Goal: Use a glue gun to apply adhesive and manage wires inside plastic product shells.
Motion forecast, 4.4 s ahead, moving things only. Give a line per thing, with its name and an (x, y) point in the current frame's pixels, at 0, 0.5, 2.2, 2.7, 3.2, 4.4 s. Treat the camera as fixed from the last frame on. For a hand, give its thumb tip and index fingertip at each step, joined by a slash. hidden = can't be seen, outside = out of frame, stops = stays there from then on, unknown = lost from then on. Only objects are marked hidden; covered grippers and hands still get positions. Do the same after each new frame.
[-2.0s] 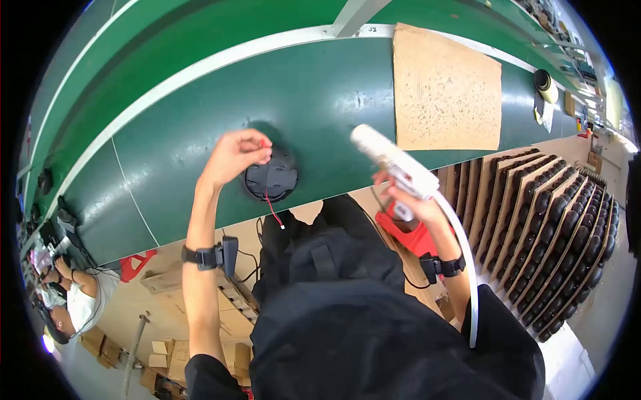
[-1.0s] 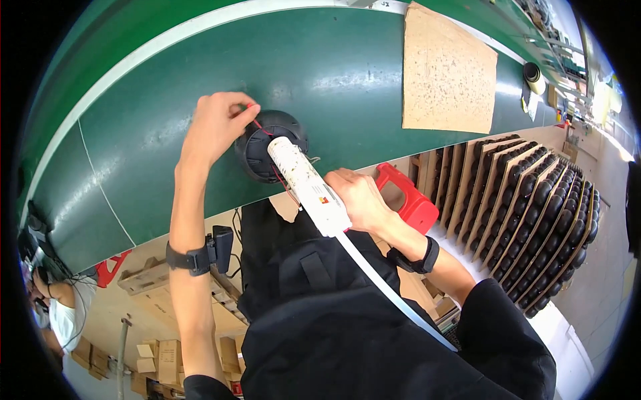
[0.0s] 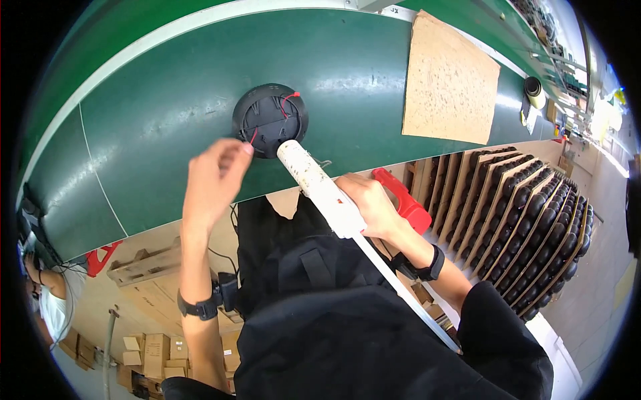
white hot glue gun: (322, 190) (294, 183) (449, 121) (467, 111) stops
round black plastic shell with wires: (270, 120) (270, 120) (226, 139) (297, 157) (498, 232) hidden
left hand: (246, 146)/(242, 150) (243, 92)/(242, 93) (232, 174)/(185, 127) (274, 196)/(256, 129) (458, 219)/(482, 201) (321, 205)/(317, 205)
right hand: (332, 214)/(339, 196) (305, 200)/(320, 186) (430, 126)/(433, 123) (380, 151)/(407, 101) (490, 248)/(506, 232) (522, 216)/(523, 212)

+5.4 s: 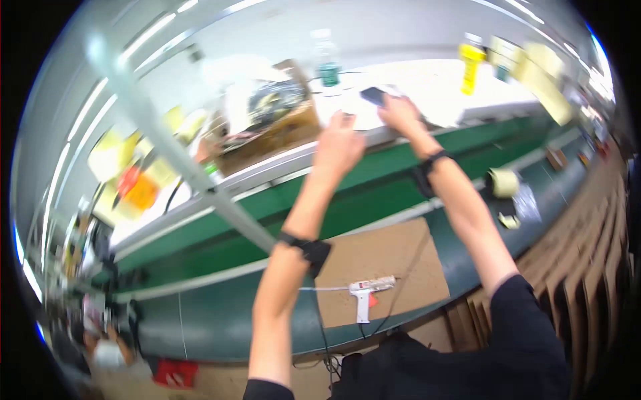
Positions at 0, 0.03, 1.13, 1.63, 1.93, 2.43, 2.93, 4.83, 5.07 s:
black smartphone: (376, 97) (380, 96) (328, 166) (136, 180) (136, 174) (139, 170) hidden hidden hidden
small black oval case: hidden hidden (120, 229) (133, 213) (133, 213) (133, 213) hidden hidden hidden
black power plug with cord: hidden hidden hidden hidden hidden hidden hidden (336, 335) (303, 363)
left hand: (354, 140)/(348, 120) (357, 134)/(350, 113) (125, 229)/(116, 224) (139, 220)/(131, 214) (138, 223)/(130, 217) (135, 217)/(127, 213) (278, 364)/(282, 363) (336, 331)/(339, 333) (311, 368)/(315, 369)
right hand: (375, 109)/(381, 98) (376, 109)/(383, 98) (303, 181)/(308, 161) (120, 205)/(123, 192) (121, 196)/(127, 183) (159, 292)/(154, 284) (407, 344)/(408, 349) (401, 340)/(400, 346) (361, 311)/(378, 306)

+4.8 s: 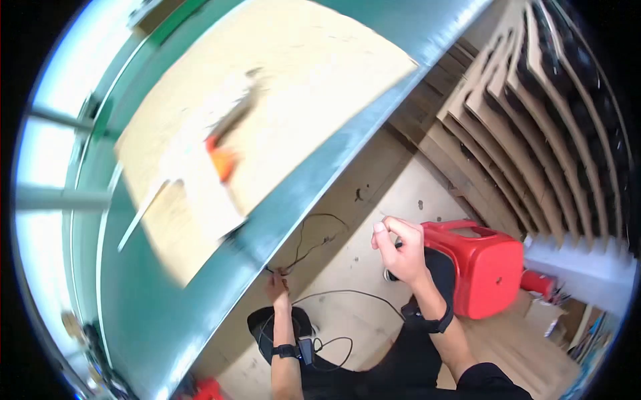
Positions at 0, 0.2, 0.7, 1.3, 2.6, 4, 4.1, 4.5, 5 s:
white hot glue gun: (205, 150) (189, 161) (219, 155) (150, 275) hidden hidden hidden hidden hidden
glue-stained cardboard sheet: (255, 125) (255, 125) (227, 115) (146, 241) hidden hidden hidden hidden hidden
black power plug with cord: (273, 271) (260, 341) (228, 378) (214, 364) (133, 285) (129, 281) (128, 281) (130, 285) (132, 290)
left hand: (269, 266)/(275, 265) (276, 340)/(282, 337) (244, 377)/(249, 373) (222, 356)/(222, 350) (132, 272)/(133, 267) (128, 266)/(132, 261) (126, 266)/(131, 261) (124, 263)/(124, 260) (159, 283)/(159, 282)
right hand: (360, 234)/(368, 245) (212, 226)/(245, 189) (238, 208)/(251, 178) (171, 316)/(173, 298) (187, 206)/(176, 146) (271, 181)/(277, 118) (279, 183)/(286, 121) (291, 200)/(301, 139) (242, 195)/(249, 157)

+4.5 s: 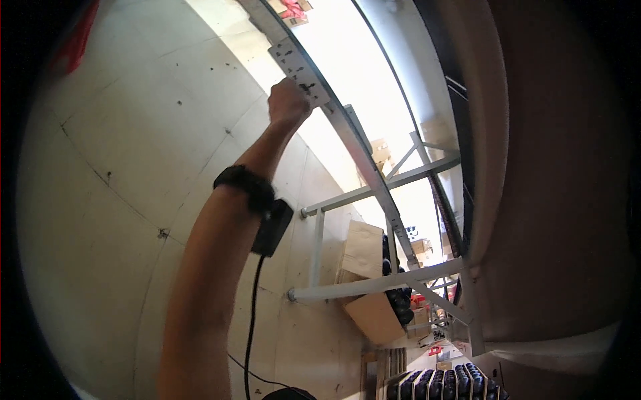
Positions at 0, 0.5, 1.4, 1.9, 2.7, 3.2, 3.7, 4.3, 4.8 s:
white hot glue gun: hidden hidden (497, 325) (498, 334) (512, 333) (541, 314) (556, 318) hidden hidden
round black plastic shell with wires: hidden hidden hidden hidden outside (621, 228) (616, 278) stops
left hand: (304, 96)/(298, 92) (251, 182)/(233, 168) unknown
right hand: (490, 359)/(488, 352) (470, 347)/(466, 340) (494, 374)/(492, 356) (507, 379)/(504, 360) (520, 354)/(514, 340) (553, 331)/(537, 314) (567, 335)/(558, 325) unknown

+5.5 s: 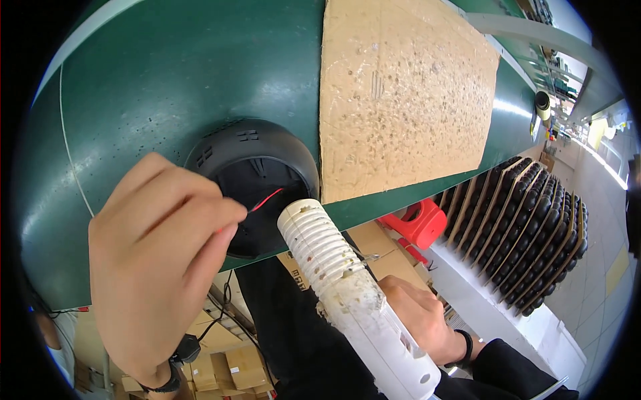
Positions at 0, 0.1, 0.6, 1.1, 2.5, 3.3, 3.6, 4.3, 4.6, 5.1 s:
white hot glue gun: (359, 302) (359, 301) (363, 303) (345, 320) (315, 318) (334, 304) (422, 272) (443, 230) (434, 245) (373, 298)
round black plastic shell with wires: (253, 186) (253, 186) (253, 186) (253, 186) (253, 186) (253, 186) (256, 180) (281, 43) stops
round black plastic shell with wires: hidden hidden hidden hidden hidden hidden hidden hidden (70, 140) (199, 194)
left hand: (218, 229)/(221, 213) (218, 243)/(219, 230) (213, 237)/(220, 220) (156, 224)/(148, 177) (165, 207)/(170, 193) (143, 239)/(141, 188) (259, 243)/(207, 147) unknown
right hand: (358, 334)/(364, 300) (358, 334)/(362, 301) (362, 341)/(363, 304) (356, 344)/(349, 306) (333, 337)/(333, 313) (347, 346)/(341, 298) (410, 334)/(398, 280) (427, 274)/(419, 247) (414, 287)/(405, 263) (363, 326)/(357, 296)

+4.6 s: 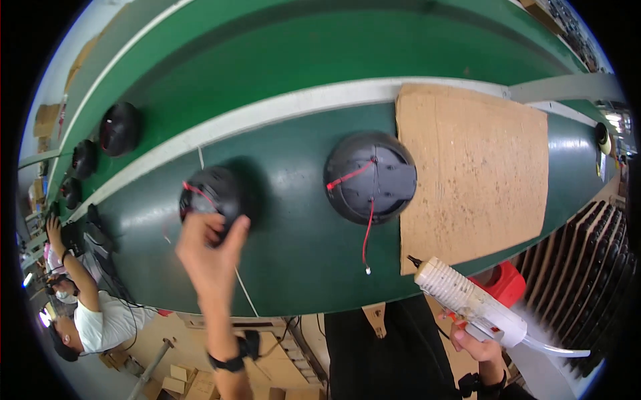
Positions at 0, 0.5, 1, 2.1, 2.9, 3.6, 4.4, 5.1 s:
white hot glue gun: (473, 305) (422, 339) (376, 332) (357, 332) (374, 334) (377, 348) (377, 348) (393, 341)
round black plastic shell with wires: (214, 202) (315, 261) stops
left hand: (241, 221)/(218, 226) (297, 280)/(287, 264) (302, 293)/(291, 282) (273, 281)/(277, 272) (315, 320)/(312, 312) (298, 280)/(285, 296) (297, 331)/(293, 325) (276, 288)/(275, 293)
right hand: (453, 335)/(450, 317) (411, 358)/(411, 336) (383, 349)/(387, 323) (376, 337)/(378, 323) (382, 352)/(383, 324) (395, 359)/(389, 338) (392, 356)/(394, 340) (395, 361)/(394, 333)

